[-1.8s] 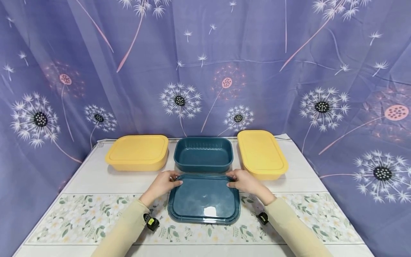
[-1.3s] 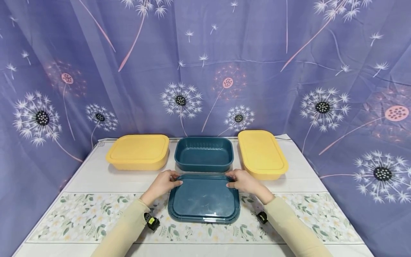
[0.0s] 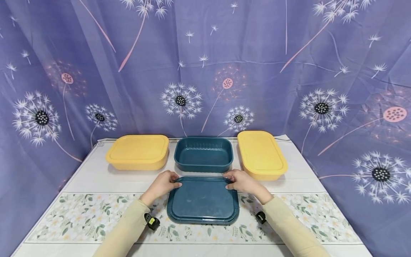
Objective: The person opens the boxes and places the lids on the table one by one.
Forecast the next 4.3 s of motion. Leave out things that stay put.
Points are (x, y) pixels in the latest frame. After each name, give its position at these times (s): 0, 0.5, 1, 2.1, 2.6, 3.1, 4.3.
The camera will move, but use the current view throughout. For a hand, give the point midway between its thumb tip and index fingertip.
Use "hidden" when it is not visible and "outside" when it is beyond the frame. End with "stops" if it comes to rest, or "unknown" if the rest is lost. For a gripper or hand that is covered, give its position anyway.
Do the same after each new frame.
left hand: (182, 183) (182, 182) (181, 177) (182, 168) (170, 163) (151, 155) (118, 147)
right hand: (226, 182) (226, 182) (226, 178) (226, 171) (214, 167) (202, 161) (178, 151)

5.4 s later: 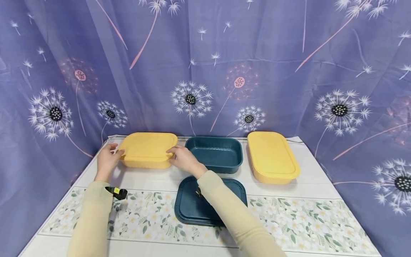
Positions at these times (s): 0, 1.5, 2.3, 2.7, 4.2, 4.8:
yellow lid: (148, 146) (147, 147) (143, 149) stops
yellow box: (148, 163) (147, 163) (145, 165) (144, 166) (143, 167) (139, 168)
left hand: (121, 148) (123, 151) (119, 159) (118, 162) (125, 171) (125, 173)
right hand: (170, 156) (167, 159) (169, 156) (169, 156) (169, 156) (164, 146)

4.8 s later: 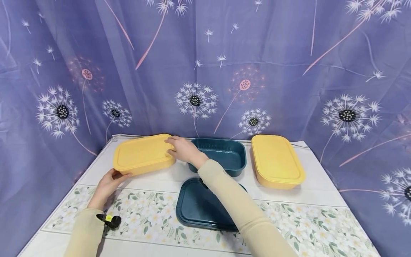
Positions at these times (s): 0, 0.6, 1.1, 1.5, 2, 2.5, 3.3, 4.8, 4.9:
right hand: (167, 147) (153, 150) (141, 161) (139, 167) (146, 167) (146, 166) (148, 165) stops

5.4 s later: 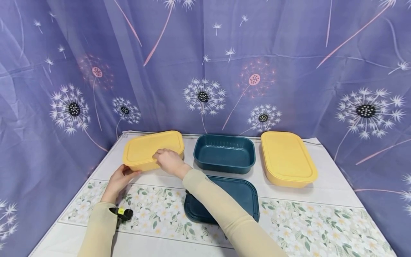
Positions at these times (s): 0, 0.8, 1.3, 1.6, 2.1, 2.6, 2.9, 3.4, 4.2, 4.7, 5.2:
right hand: (156, 161) (156, 158) (156, 158) (156, 158) (156, 157) (155, 155) (154, 157) (155, 157) (158, 156) (159, 153) (166, 152)

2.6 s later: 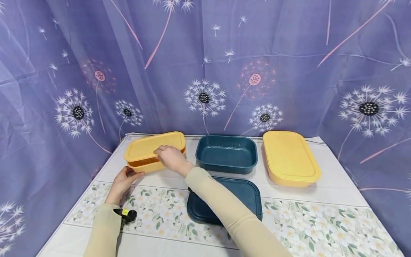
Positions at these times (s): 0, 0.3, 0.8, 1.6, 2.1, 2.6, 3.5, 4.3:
right hand: (157, 156) (156, 158) (157, 158) (160, 158) (161, 155) (168, 153) (174, 159) (175, 160)

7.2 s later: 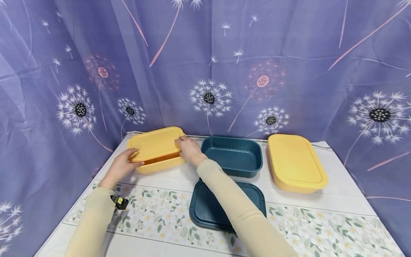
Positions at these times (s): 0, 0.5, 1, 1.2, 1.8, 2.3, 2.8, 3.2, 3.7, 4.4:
yellow lid: (157, 143) (158, 143) (158, 143) (158, 143) (157, 141) (158, 140) (158, 138) (154, 133) (152, 123) (151, 115)
left hand: (143, 155) (143, 156) (142, 156) (142, 156) (139, 152) (137, 149) (136, 147) (134, 140) (130, 129) (124, 122)
right hand: (180, 146) (180, 147) (180, 148) (179, 148) (178, 145) (178, 141) (178, 139) (177, 134) (177, 124) (177, 116)

